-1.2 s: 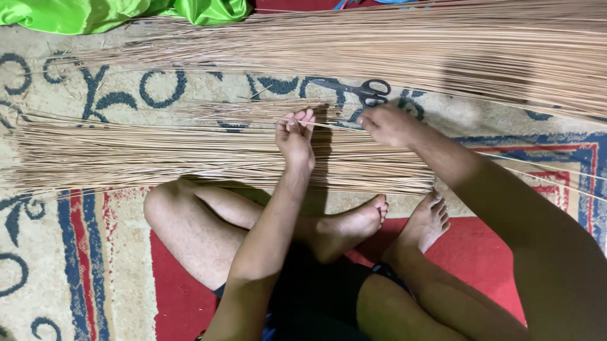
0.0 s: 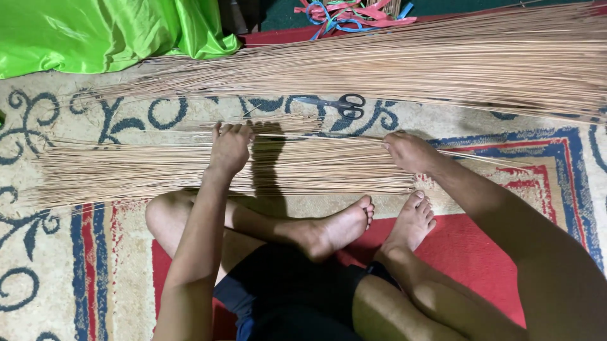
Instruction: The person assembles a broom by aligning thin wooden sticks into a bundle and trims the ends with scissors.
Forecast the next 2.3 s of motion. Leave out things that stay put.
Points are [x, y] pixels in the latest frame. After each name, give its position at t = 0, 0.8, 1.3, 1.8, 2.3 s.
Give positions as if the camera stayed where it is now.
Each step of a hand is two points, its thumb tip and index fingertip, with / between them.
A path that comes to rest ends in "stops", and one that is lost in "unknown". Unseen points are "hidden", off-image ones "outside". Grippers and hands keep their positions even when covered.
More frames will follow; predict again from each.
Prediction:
a few thin wooden sticks: [327, 138] [251, 145] hidden hidden hidden
left hand: [245, 142]/[248, 136] [251, 156]/[254, 153] [253, 161]/[253, 157] [273, 170]/[262, 145] [268, 200]/[268, 142]
right hand: [388, 148]/[387, 149] [394, 147]/[389, 146] [386, 156]/[384, 153] [398, 143]/[398, 127] [387, 196]/[379, 136]

